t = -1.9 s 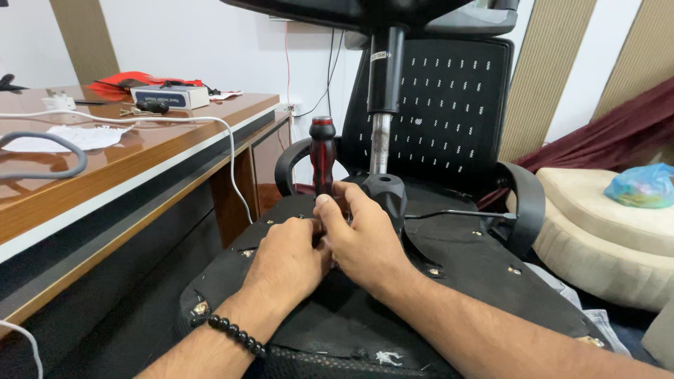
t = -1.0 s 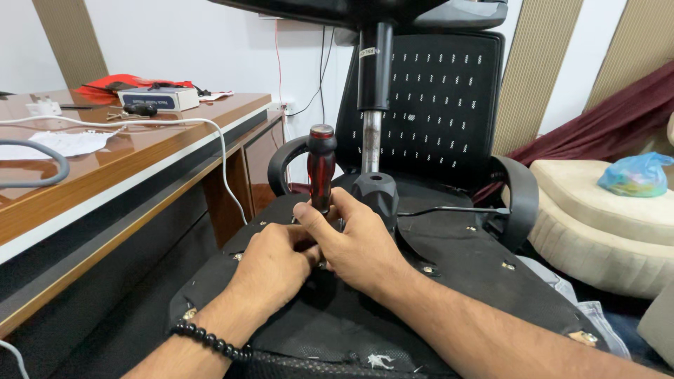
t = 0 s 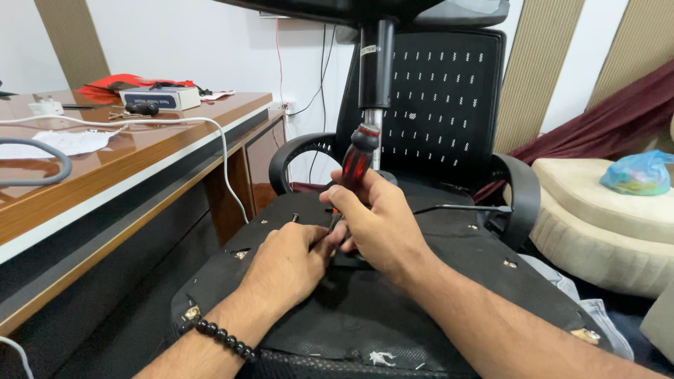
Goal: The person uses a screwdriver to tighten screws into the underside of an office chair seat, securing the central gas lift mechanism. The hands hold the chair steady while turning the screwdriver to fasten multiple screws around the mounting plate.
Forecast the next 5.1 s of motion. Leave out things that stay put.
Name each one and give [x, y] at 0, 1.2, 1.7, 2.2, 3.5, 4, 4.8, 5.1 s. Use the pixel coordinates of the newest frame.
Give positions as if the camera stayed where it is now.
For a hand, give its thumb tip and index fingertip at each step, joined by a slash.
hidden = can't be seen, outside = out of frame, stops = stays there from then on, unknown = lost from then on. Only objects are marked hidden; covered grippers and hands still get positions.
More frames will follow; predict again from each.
red and black screwdriver: [353, 177] [338, 174] [331, 172] [332, 174] [328, 170] [353, 177] [343, 178] [341, 169]
left hand: [332, 240]/[333, 243] [328, 246]/[325, 236] [329, 242]/[325, 236] [327, 245]/[328, 245] [313, 248]/[318, 245] [328, 243]/[318, 240] [328, 243]/[324, 241] [327, 241]/[324, 237]
right hand: [335, 188]/[333, 181] [327, 188]/[340, 187] [327, 194]/[330, 174] [311, 198]/[335, 201] [319, 185]/[327, 186] [328, 181]/[343, 186] [340, 186]/[356, 164] [332, 178]/[342, 163]

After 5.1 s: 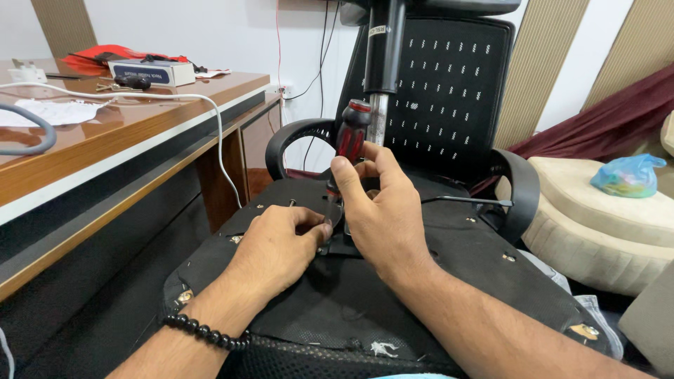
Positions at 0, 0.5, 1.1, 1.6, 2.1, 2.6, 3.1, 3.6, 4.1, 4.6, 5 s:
red and black screwdriver: [347, 154] [348, 157] [351, 160] [342, 151] [338, 156] [336, 156] [316, 151] [332, 150] [344, 152] [348, 150] [354, 153]
right hand: [338, 163]/[347, 148] [336, 167]/[358, 155] [332, 168]/[341, 169] [341, 161]/[333, 151] [324, 175]/[342, 167] [317, 166]/[343, 154] [324, 159]/[328, 136] [336, 165]/[341, 138] [336, 166]/[345, 141] [335, 156]/[349, 138] [348, 161]/[367, 140]

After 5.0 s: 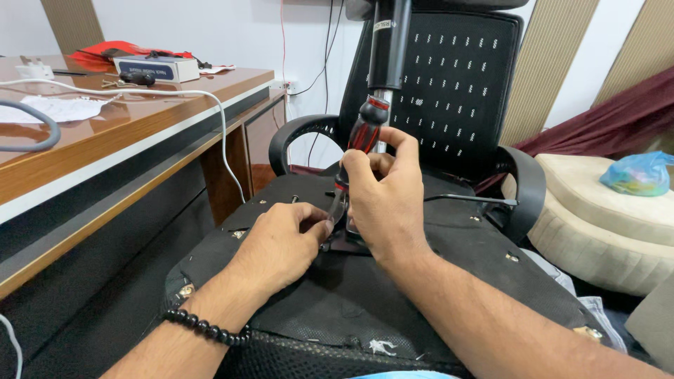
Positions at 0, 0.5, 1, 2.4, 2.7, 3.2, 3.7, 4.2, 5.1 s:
red and black screwdriver: [356, 151] [344, 147] [346, 150] [346, 147] [343, 146] [351, 152] [354, 152] [350, 153] [360, 155]
right hand: [350, 158]/[369, 137] [334, 152]/[348, 145] [330, 162]/[355, 158] [348, 153]/[342, 134] [346, 153]/[338, 138] [332, 161]/[330, 159] [334, 158]/[354, 148] [329, 166]/[350, 152] [340, 160]/[348, 151]

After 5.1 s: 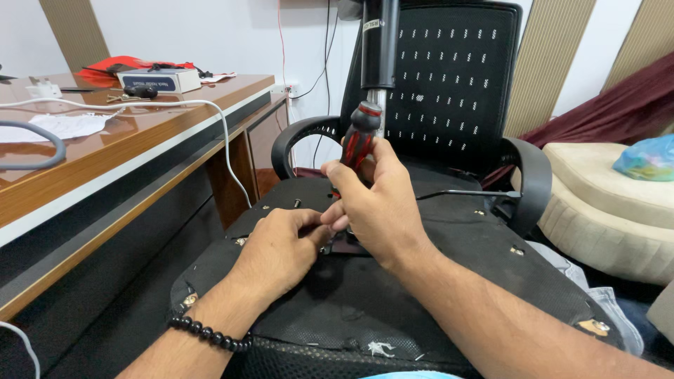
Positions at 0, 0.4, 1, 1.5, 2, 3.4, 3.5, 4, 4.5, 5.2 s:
red and black screwdriver: [352, 158] [346, 158] [333, 155] [337, 156] [340, 160] [334, 157] [328, 156] [348, 165] [344, 160] [349, 157]
left hand: [333, 229]/[329, 228] [338, 229]/[330, 224] [330, 227]/[326, 224] [324, 230]/[334, 226] [332, 225]/[327, 223] [324, 232]/[327, 228] [326, 225]/[326, 224] [322, 238]/[328, 231] [332, 225]/[327, 230] [336, 227]/[329, 226]
right hand: [331, 165]/[340, 155] [320, 166]/[348, 163] [325, 173]/[337, 159] [327, 172]/[325, 158] [313, 171]/[347, 175] [322, 172]/[317, 169] [320, 174]/[321, 173] [317, 183]/[313, 178] [320, 175]/[328, 175] [327, 166]/[337, 162]

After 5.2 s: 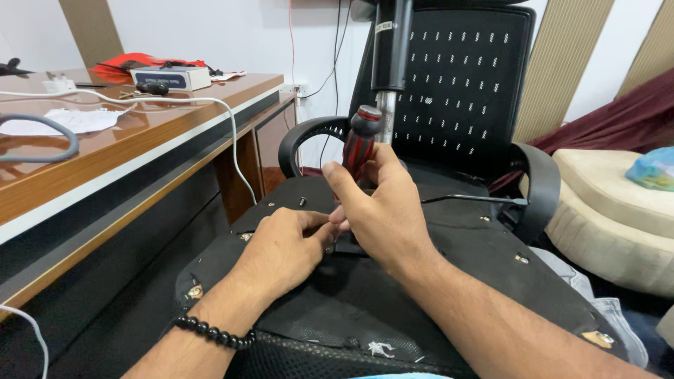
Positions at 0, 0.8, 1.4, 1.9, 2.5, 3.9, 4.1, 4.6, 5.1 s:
red and black screwdriver: [354, 159] [339, 159] [347, 155] [351, 157] [350, 157] [341, 157] [331, 157] [350, 160] [352, 157]
right hand: [332, 167]/[342, 163] [322, 173]/[326, 172] [337, 166]/[361, 146] [357, 157]/[355, 136] [353, 165]/[358, 139] [333, 166]/[337, 159] [322, 173]/[343, 163] [327, 169]/[329, 170] [342, 166]/[340, 157]

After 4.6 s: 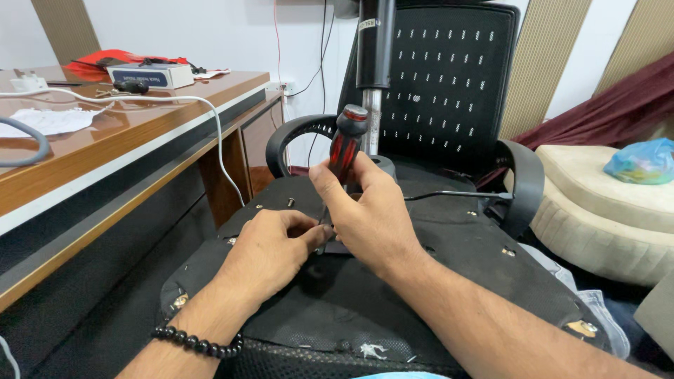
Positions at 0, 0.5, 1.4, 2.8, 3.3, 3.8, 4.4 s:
red and black screwdriver: [340, 161] [341, 158] [332, 156] [343, 163] [518, 134] [485, 160] [435, 156]
left hand: [332, 230]/[319, 234] [322, 230]/[322, 235] [329, 228]/[322, 224] [331, 229]/[330, 228] [367, 253]/[366, 243] [425, 248]/[435, 233] [427, 242]/[428, 237]
right hand: [316, 170]/[319, 171] [331, 167]/[329, 158] [318, 167]/[334, 156] [309, 170]/[339, 160] [496, 111]/[504, 124] [459, 148]/[468, 158] [426, 166]/[441, 157]

